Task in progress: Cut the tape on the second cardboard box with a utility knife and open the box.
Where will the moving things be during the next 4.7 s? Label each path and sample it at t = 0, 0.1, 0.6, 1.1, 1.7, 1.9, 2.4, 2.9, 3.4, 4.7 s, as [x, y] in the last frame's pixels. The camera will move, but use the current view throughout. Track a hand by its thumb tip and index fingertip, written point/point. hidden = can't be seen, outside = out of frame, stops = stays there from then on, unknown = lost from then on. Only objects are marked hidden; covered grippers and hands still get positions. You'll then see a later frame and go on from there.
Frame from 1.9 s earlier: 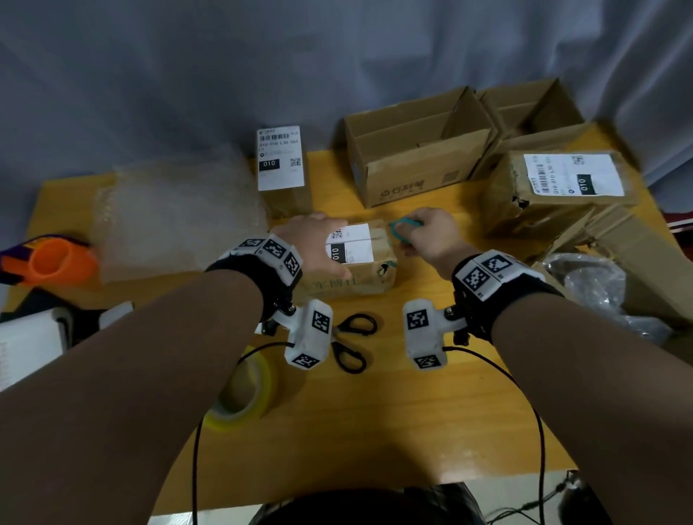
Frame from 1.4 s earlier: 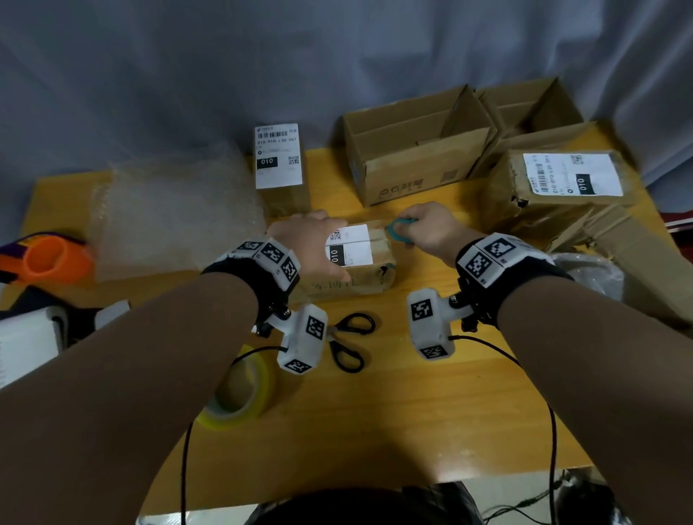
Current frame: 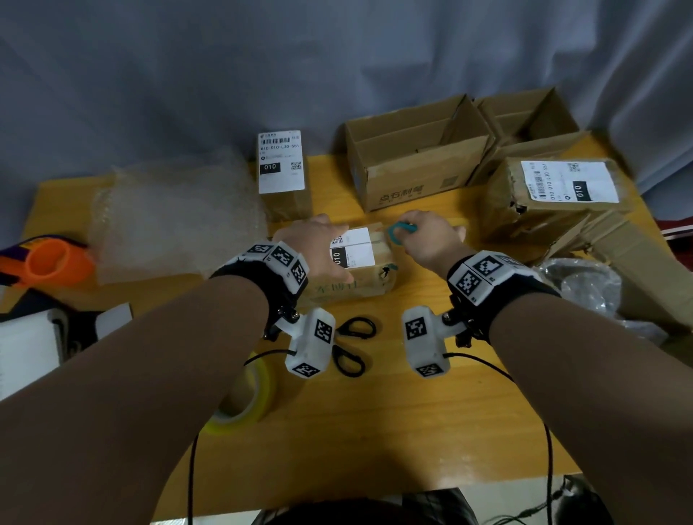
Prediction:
small cardboard box with shipping label: [349, 263] [348, 264] [350, 266] [344, 255] [362, 275] [367, 277] [354, 253] stops
small teal utility knife: [402, 232] [401, 232] [409, 258] [382, 257] [410, 221] [425, 236] [412, 235] [402, 216] [403, 220] [421, 256]
left hand: [354, 281]/[343, 224] [354, 282]/[344, 225] [355, 284]/[345, 224] [358, 251]/[320, 223] [327, 279]/[367, 239] [348, 291]/[388, 246] [351, 282]/[342, 218] [350, 277]/[340, 215] [349, 285]/[340, 215] [353, 281]/[339, 214]
right hand: [398, 222]/[393, 221] [398, 222]/[394, 221] [404, 249]/[399, 252] [378, 248]/[377, 248] [405, 216]/[408, 215] [422, 234]/[416, 218] [407, 232]/[400, 226] [396, 209]/[389, 210] [403, 215]/[394, 212] [418, 244]/[410, 246]

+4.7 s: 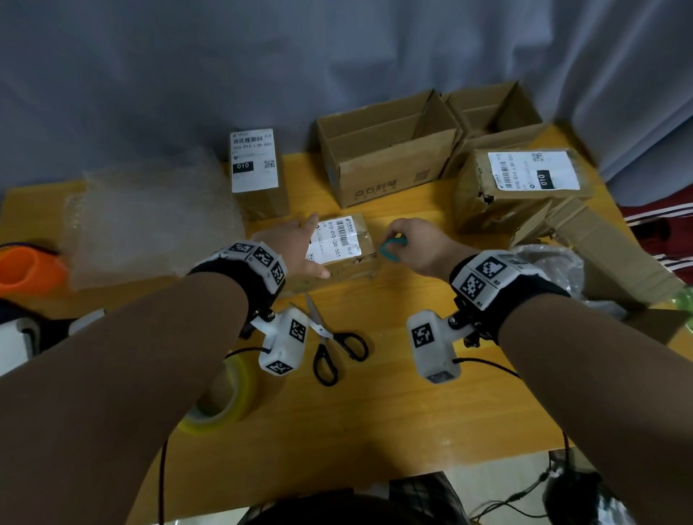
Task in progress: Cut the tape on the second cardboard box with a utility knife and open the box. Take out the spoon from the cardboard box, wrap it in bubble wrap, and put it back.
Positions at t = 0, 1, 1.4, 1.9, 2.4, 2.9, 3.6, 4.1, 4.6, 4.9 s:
small cardboard box with shipping label: [330, 250] [311, 259] [312, 259] [314, 258] [308, 254] [304, 260] [312, 258] [317, 256] [327, 251] [330, 250]
small teal utility knife: [392, 247] [396, 302] stops
left hand: [329, 275]/[314, 210] [283, 262]/[266, 243] [300, 257]/[279, 230] [289, 250]/[283, 254] [281, 219]/[274, 211] [258, 237]/[266, 225] [300, 312]/[306, 271] [303, 301]/[272, 263] [305, 300]/[280, 245] [312, 303]/[288, 248]
right hand: [390, 236]/[383, 239] [344, 238]/[344, 232] [340, 260]/[328, 248] [337, 257]/[330, 253] [340, 259]/[335, 254] [350, 260]/[329, 241] [353, 293]/[338, 275] [333, 283]/[331, 274] [360, 270]/[380, 220] [357, 274]/[372, 215]

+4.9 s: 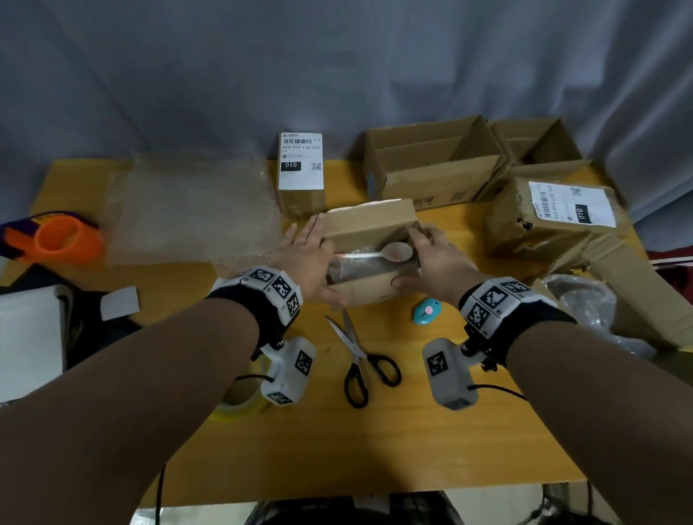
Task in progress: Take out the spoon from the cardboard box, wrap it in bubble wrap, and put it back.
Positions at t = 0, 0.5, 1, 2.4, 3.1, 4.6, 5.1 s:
small cardboard box with shipping label: [368, 255] [373, 261] [371, 260] [386, 243] [386, 253] [498, 306] [498, 306]
white and pink spoon: [383, 254] [364, 235] [354, 245] [282, 270] [293, 291] stops
long open cardboard box with printed side: [433, 163] [433, 163] [433, 163] [433, 163] [433, 163] [439, 162] [418, 210]
left hand: [347, 305]/[326, 249] [347, 297]/[332, 224] [347, 296]/[331, 223] [266, 284]/[263, 291] [288, 312]/[277, 324] [406, 188]/[401, 156] [368, 225]/[366, 228]
right hand: [392, 282]/[412, 227] [381, 249]/[376, 242] [381, 253]/[381, 251] [326, 291]/[344, 264] [397, 289]/[381, 288] [503, 174]/[506, 193] [436, 204]/[426, 198]

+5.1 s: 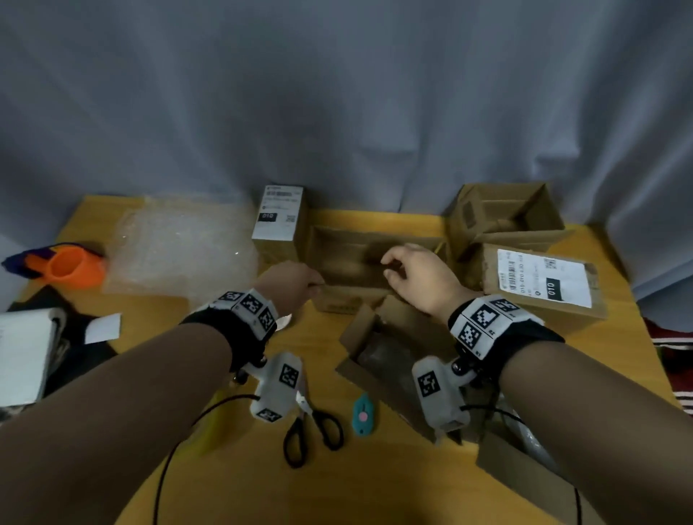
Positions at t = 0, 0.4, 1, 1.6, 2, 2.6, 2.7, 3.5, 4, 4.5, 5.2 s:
white and pink spoon: [284, 322] [284, 322] [284, 322] [284, 322] [284, 322] [284, 322] [244, 320] [250, 207] [247, 146] [247, 206] [253, 215]
long open cardboard box with printed side: [374, 271] [302, 288] [280, 300] [303, 309] [313, 305] stops
clear bubble wrap sheet: [184, 249] [184, 249] [184, 249] [184, 249] [184, 249] [181, 245] [185, 247] [173, 240] [128, 218] [195, 230] [233, 274]
left hand: [319, 282]/[323, 283] [247, 302]/[249, 309] [214, 318]/[231, 312] [239, 346]/[250, 327] [176, 295]/[184, 279] [186, 298]/[197, 260] [183, 299]/[191, 271] [96, 193]/[109, 200] [29, 134]/[71, 141] [80, 176]/[102, 162] [184, 227]/[182, 221]
right hand: [386, 268]/[381, 260] [287, 304]/[302, 288] [263, 326]/[269, 320] [312, 345]/[299, 329] [224, 295]/[228, 291] [211, 315]/[218, 316] [216, 331]/[224, 327] [182, 223]/[185, 226] [188, 173]/[186, 174] [195, 229]/[198, 229] [224, 273]/[259, 184]

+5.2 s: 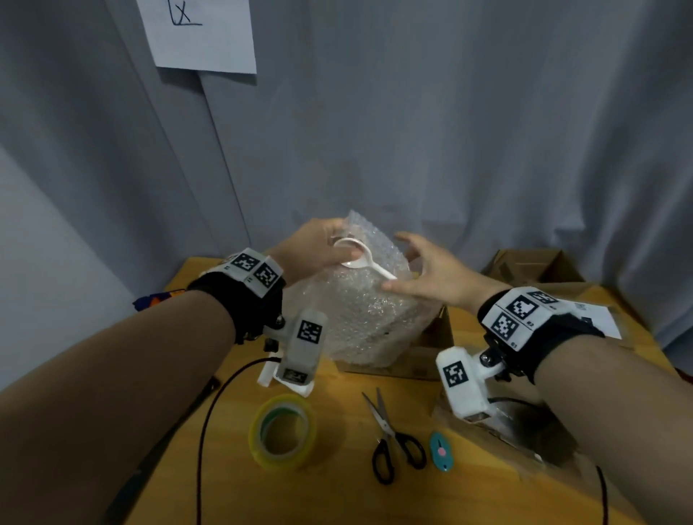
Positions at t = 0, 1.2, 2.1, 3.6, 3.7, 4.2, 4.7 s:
white and pink spoon: [365, 260] [386, 268] hidden hidden hidden hidden hidden
long open cardboard box with printed side: [406, 349] [406, 349] [383, 322] [382, 319] [382, 319] [382, 319] [370, 322]
clear bubble wrap sheet: [363, 294] [367, 303] [365, 317] [383, 295] [384, 296] [366, 312] [386, 304]
left hand: [359, 253]/[361, 248] [343, 339]/[340, 323] [345, 311]/[338, 306] [347, 271]/[350, 262] [350, 271]/[349, 261] [361, 285]/[354, 277] [349, 351]/[356, 303]
right hand: [380, 282]/[394, 232] [384, 268]/[388, 281] [383, 323]/[383, 321] [411, 283]/[425, 270] [415, 278]/[432, 267] [372, 318]/[368, 285] [393, 307]/[388, 293]

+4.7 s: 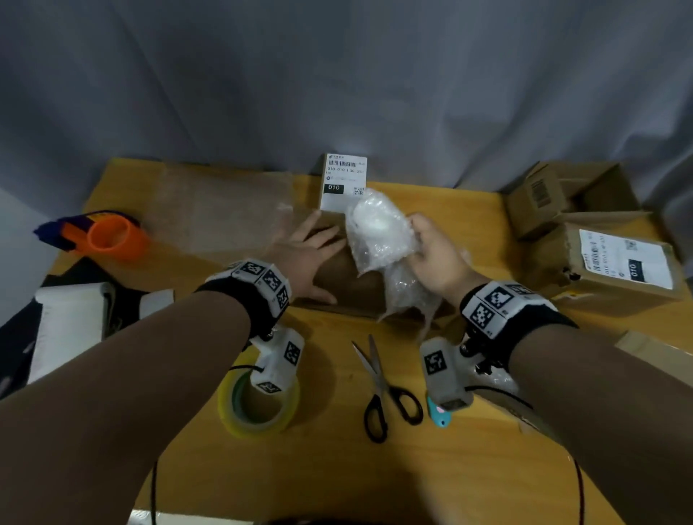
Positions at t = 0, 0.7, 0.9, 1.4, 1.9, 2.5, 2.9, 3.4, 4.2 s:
clear bubble wrap sheet: [390, 249] [347, 281] [342, 281] [346, 286] [344, 281] [352, 281] [356, 272] [347, 268] [344, 281]
left hand: [338, 303]/[346, 237] [314, 317]/[324, 238] [314, 318]/[325, 239] [317, 317]/[328, 247] [318, 315]/[315, 277] [318, 316]/[321, 272] [319, 315]/[322, 271] [322, 318]/[333, 234] [324, 318]/[322, 261]
right hand: [397, 249]/[392, 230] [360, 269]/[358, 268] [331, 283]/[349, 254] [367, 289]/[360, 288] [334, 288]/[340, 295] [346, 306]/[368, 306] [381, 251]/[387, 260] [359, 302]/[363, 263] [357, 285]/[361, 267]

